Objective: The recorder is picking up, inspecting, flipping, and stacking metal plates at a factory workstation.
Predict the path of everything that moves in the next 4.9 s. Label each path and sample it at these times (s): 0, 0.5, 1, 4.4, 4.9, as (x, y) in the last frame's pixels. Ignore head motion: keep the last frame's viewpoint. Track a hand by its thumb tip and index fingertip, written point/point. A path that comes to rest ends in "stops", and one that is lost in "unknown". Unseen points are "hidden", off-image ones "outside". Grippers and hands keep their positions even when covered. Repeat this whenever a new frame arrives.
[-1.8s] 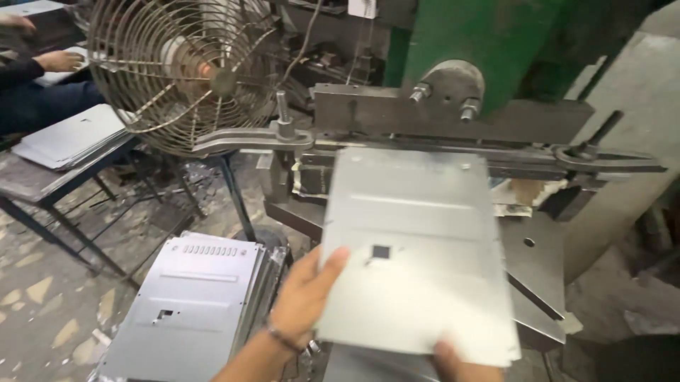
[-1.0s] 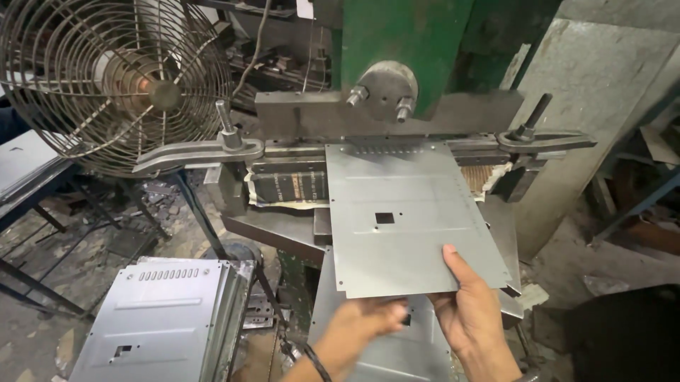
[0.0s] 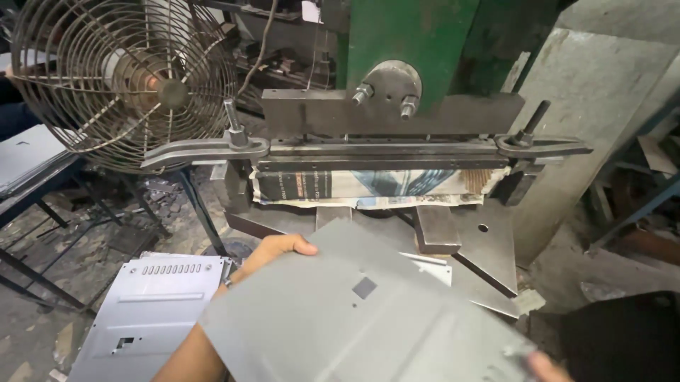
grey metal plate with vents and square cutout: (367, 334) (410, 204) (408, 206) (380, 346) (380, 346)
grey metal plate with vents and square cutout: (149, 331) (149, 331) (149, 331) (120, 371) (398, 222)
left hand: (311, 244)/(322, 253) (351, 212)/(363, 199) (352, 211)/(360, 199) outside (345, 232)/(353, 231)

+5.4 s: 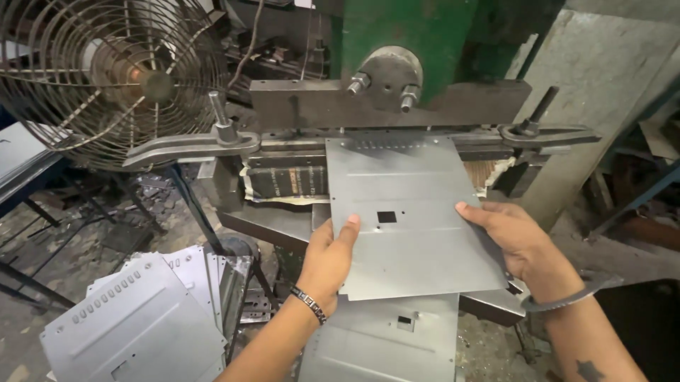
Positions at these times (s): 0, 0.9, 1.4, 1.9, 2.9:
grey metal plate with vents and square cutout: (409, 212) (403, 208) (342, 348) (399, 208) (407, 203)
left hand: (355, 217)/(364, 217) (349, 226)/(352, 221) (341, 296)/(338, 264) (331, 193)/(336, 209) (336, 192)/(337, 197)
right hand: (461, 206)/(457, 215) (461, 218)/(480, 205) (385, 310)/(398, 301) (457, 190)/(452, 195) (463, 188)/(456, 195)

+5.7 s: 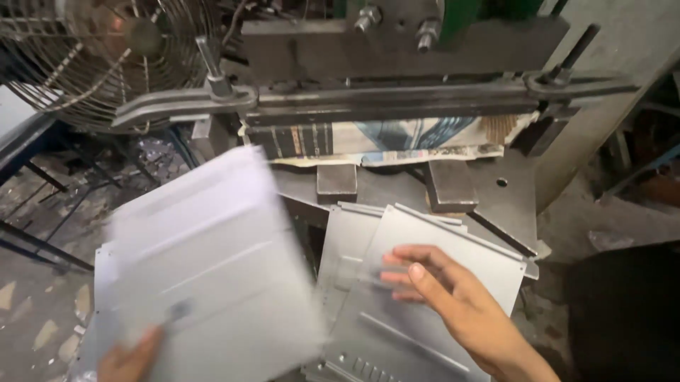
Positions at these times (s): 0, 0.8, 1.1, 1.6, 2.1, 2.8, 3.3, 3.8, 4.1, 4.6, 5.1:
grey metal plate with vents and square cutout: hidden (420, 162) (423, 161) (423, 165) (423, 173) (383, 274) (421, 157) (425, 155) (427, 160) (410, 311) (391, 291)
right hand: (416, 265)/(396, 254) (481, 162)/(471, 172) (480, 162)/(473, 173) (482, 161)/(475, 173) (491, 189)/(482, 202) (434, 251)/(420, 252) (479, 141)/(466, 155) (479, 140)/(467, 154) (486, 140)/(472, 155) (504, 319)/(518, 315) (445, 274)/(460, 280)

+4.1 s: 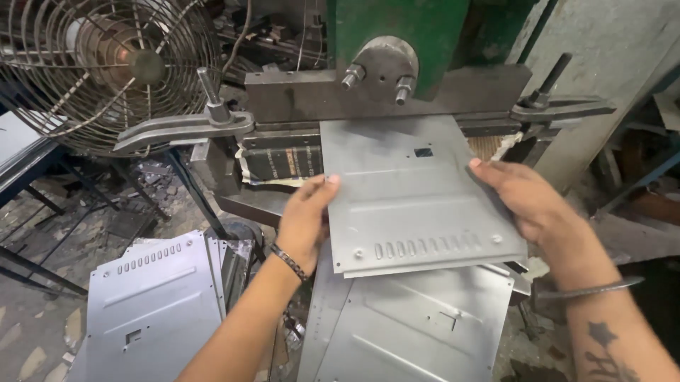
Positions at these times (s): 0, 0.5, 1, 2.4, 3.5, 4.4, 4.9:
grey metal plate with vents and square cutout: (410, 188) (401, 333) (382, 314) (380, 323) stops
grey metal plate with vents and square cutout: (155, 318) (155, 318) (155, 318) (99, 372) (132, 324) (395, 187) (392, 208)
left hand: (337, 179)/(338, 178) (312, 286)/(309, 276) (340, 273)/(341, 274) outside (117, 381)/(129, 356) (347, 198)/(358, 200) (341, 281)/(339, 246)
right hand: (472, 163)/(459, 177) (498, 339)/(512, 336) (438, 294)/(453, 300) (552, 277)/(540, 275) (438, 284)/(423, 283) (465, 187)/(462, 195) (467, 232)/(469, 236)

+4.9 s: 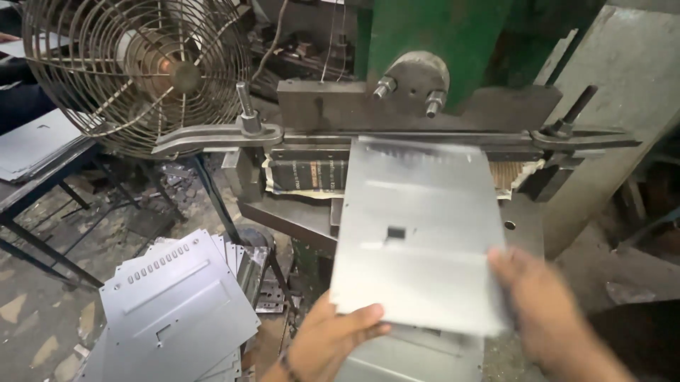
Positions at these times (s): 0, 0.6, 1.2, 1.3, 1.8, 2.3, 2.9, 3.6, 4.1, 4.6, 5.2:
grey metal plate with vents and square cutout: (420, 231) (372, 304) (431, 211) (432, 212) (433, 208) (420, 302) (398, 329) (397, 341) stops
grey metal plate with vents and square cutout: (181, 313) (181, 313) (181, 313) (181, 313) (181, 313) (181, 313) (181, 313) (261, 278) (348, 239) (422, 206) (417, 216)
left hand: (365, 300)/(364, 265) (366, 225)/(362, 194) (368, 207)/(378, 205) (369, 206)/(378, 207) (369, 203)/(377, 203) (338, 288)/(320, 264) (354, 282)/(339, 279) unknown
right hand: (491, 259)/(493, 263) (436, 311)/(453, 281) (482, 201)/(480, 211) (482, 198)/(479, 209) (480, 194)/(478, 206) (518, 311)/(537, 304) (496, 317)/(487, 321) unknown

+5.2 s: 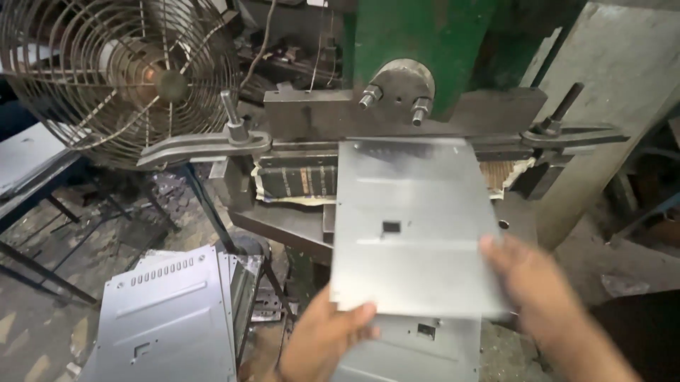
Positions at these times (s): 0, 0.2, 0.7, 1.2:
grey metal plate with vents and square cutout: (414, 223) (366, 295) (375, 328) (420, 213)
left hand: (371, 298)/(372, 266) (291, 268)/(302, 263) (344, 261)/(331, 252) (360, 210)/(367, 209)

